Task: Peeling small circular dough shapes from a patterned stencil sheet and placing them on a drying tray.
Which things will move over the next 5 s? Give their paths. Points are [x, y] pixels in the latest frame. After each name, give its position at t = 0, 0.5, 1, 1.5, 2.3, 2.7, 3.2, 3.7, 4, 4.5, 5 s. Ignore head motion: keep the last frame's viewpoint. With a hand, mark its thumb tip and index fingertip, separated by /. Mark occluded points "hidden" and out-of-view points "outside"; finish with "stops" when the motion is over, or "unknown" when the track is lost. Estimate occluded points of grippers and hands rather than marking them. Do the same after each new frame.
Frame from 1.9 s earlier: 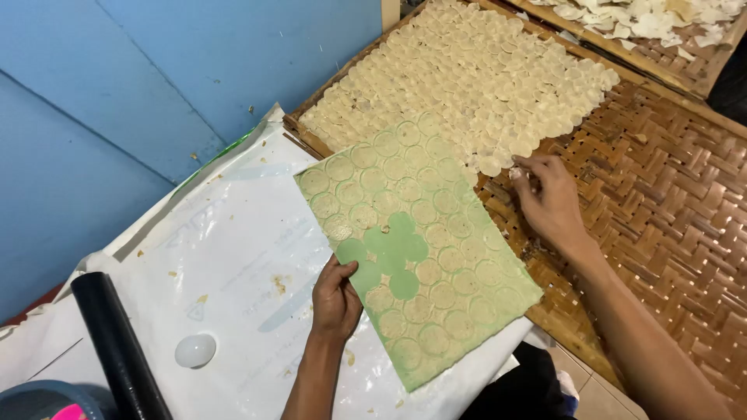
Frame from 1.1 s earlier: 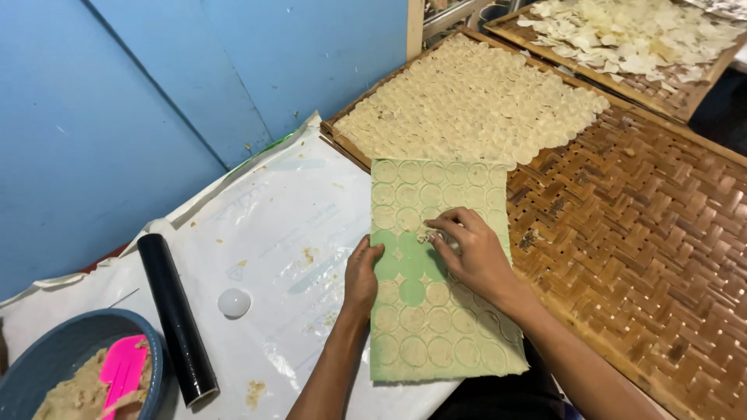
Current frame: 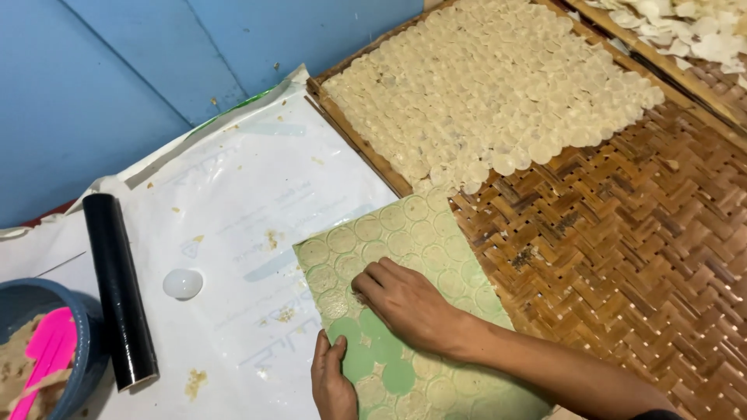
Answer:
green stencil sheet with dough circles: [411, 322] [399, 307] [400, 311] [402, 307] [364, 299] [366, 300] [366, 300] [369, 299] [374, 297] [386, 297] [385, 293]
small round dough piece: [362, 294] [352, 280] [485, 190] [494, 170] hidden hidden hidden hidden hidden hidden hidden
small round dough piece: [334, 303] [334, 303] [334, 303] [334, 303] [334, 303] [334, 303] [311, 296] [311, 312] [349, 288] [483, 218] [488, 184]
left hand: [339, 346]/[342, 326] [328, 339]/[338, 317] [324, 348]/[333, 326] [328, 349]/[333, 325] [301, 334]/[309, 304] [302, 334]/[312, 306] [303, 334]/[312, 306] [303, 335]/[311, 307] [307, 332]/[321, 307] stops
right hand: [360, 298]/[360, 290] [365, 281]/[356, 273] [495, 188]/[491, 180] [498, 166]/[498, 158] [310, 302]/[300, 285] [291, 299]/[289, 286] [288, 301]/[290, 290] [286, 317]/[284, 308] [344, 287]/[335, 279] [488, 210]/[489, 208] [487, 179]/[486, 171]

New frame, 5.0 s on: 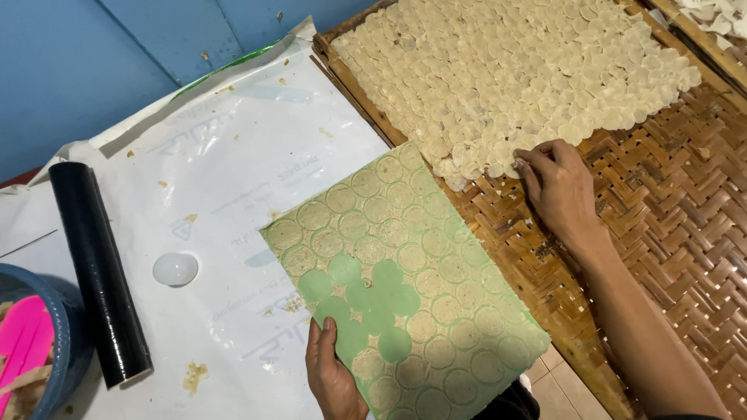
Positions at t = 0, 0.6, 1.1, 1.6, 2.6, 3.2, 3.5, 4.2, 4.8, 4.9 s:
green stencil sheet with dough circles: [405, 285] [389, 295] [385, 298] [384, 297] [393, 298] [403, 288] [406, 291] [394, 296] [387, 298] [388, 298]
small round dough piece: [299, 260] [299, 260] [299, 260] [298, 264] [320, 284] [482, 203] [488, 178] hidden hidden hidden
right hand: [521, 165]/[520, 155] [364, 264]/[351, 242] [289, 279]/[285, 263] [284, 271]/[284, 260] [316, 292]/[306, 282] [502, 205]/[497, 191] [504, 180]/[500, 167] [405, 231]/[393, 213] [316, 258]/[313, 246] [316, 258]/[315, 248]

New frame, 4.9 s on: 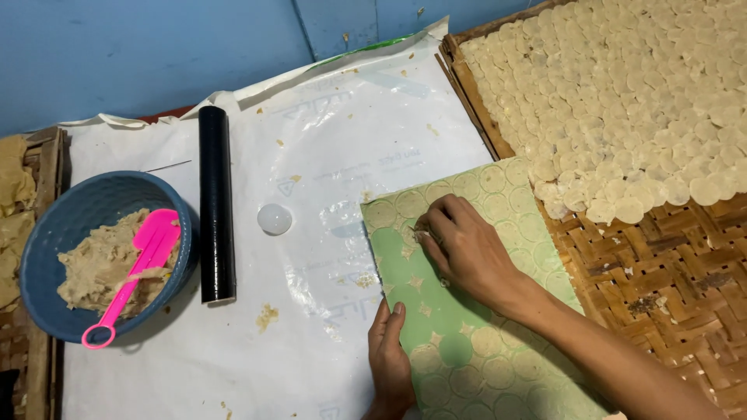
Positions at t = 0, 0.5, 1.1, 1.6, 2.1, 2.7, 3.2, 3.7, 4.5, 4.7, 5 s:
green stencil sheet with dough circles: [474, 296] [480, 299] [485, 295] [489, 297] [485, 298] [476, 296] [477, 296] [487, 299] stops
small round dough piece: [416, 231] [418, 237] [608, 210] [587, 211] hidden hidden hidden hidden hidden hidden hidden
small round dough piece: [381, 213] [381, 213] [381, 213] [381, 213] [381, 213] [381, 213] [387, 215] [417, 233] [578, 226] [579, 223] [570, 222]
right hand: [420, 236]/[422, 226] [425, 243]/[425, 229] [639, 223]/[638, 203] [613, 210]/[613, 202] [597, 215]/[607, 184] [389, 233]/[385, 203] [389, 218]/[392, 199] [428, 238]/[424, 226] [592, 222]/[597, 212] [588, 220]/[591, 210] [585, 226]/[580, 217]

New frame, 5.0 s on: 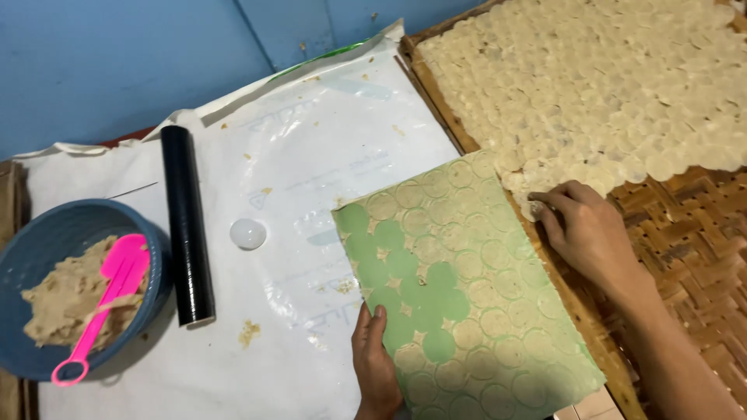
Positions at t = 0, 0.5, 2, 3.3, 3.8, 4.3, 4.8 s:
small round dough piece: [382, 207] [382, 207] [382, 211] [546, 227] stops
right hand: [542, 212]/[538, 204] [546, 212]/[543, 203] [387, 213]/[391, 205] [561, 229]/[563, 217] [552, 224]/[554, 206] [441, 260]/[428, 238] [436, 255]/[438, 246]

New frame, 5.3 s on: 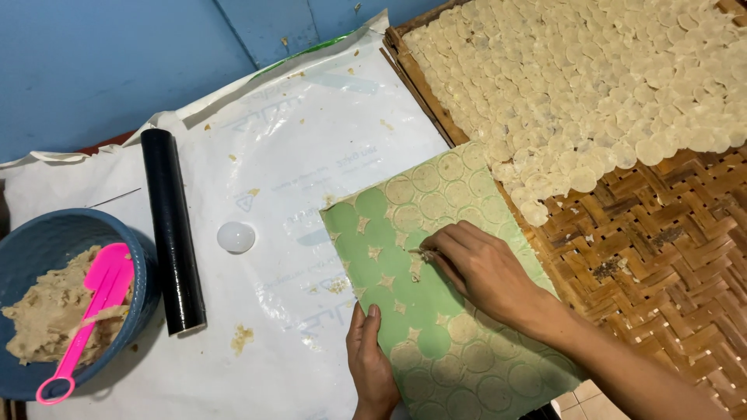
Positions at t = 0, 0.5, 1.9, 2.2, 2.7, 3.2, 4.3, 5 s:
small round dough piece: [421, 252] [502, 260] [556, 191] hidden hidden hidden hidden hidden
right hand: [430, 258]/[426, 248] [520, 265]/[513, 254] [561, 192]/[572, 158] [450, 203]/[439, 179] [404, 200]/[401, 181] [404, 194]/[411, 165] [413, 201]/[408, 186] [401, 205]/[403, 187]

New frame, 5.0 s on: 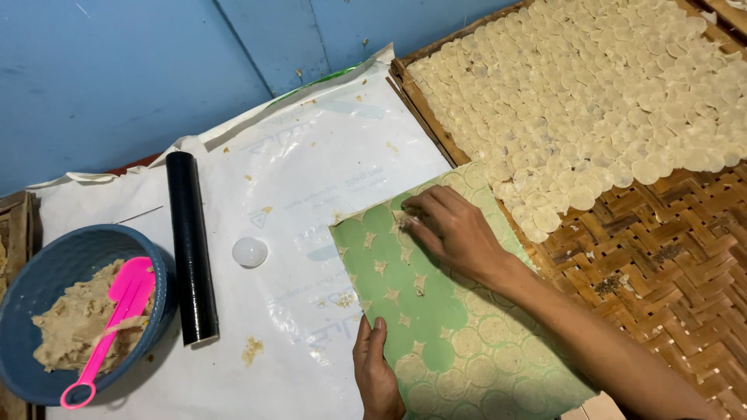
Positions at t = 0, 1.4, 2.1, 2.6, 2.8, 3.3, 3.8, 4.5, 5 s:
small round dough piece: [403, 217] [406, 215] [550, 240] [582, 215] [573, 217] [573, 215] hidden hidden hidden
right hand: [407, 222]/[408, 205] [408, 218]/[407, 208] [562, 247]/[557, 235] [582, 222]/[593, 205] [585, 221]/[586, 209] [588, 215]/[588, 193] [466, 255]/[456, 234] [456, 253]/[455, 234] [459, 258]/[456, 249]

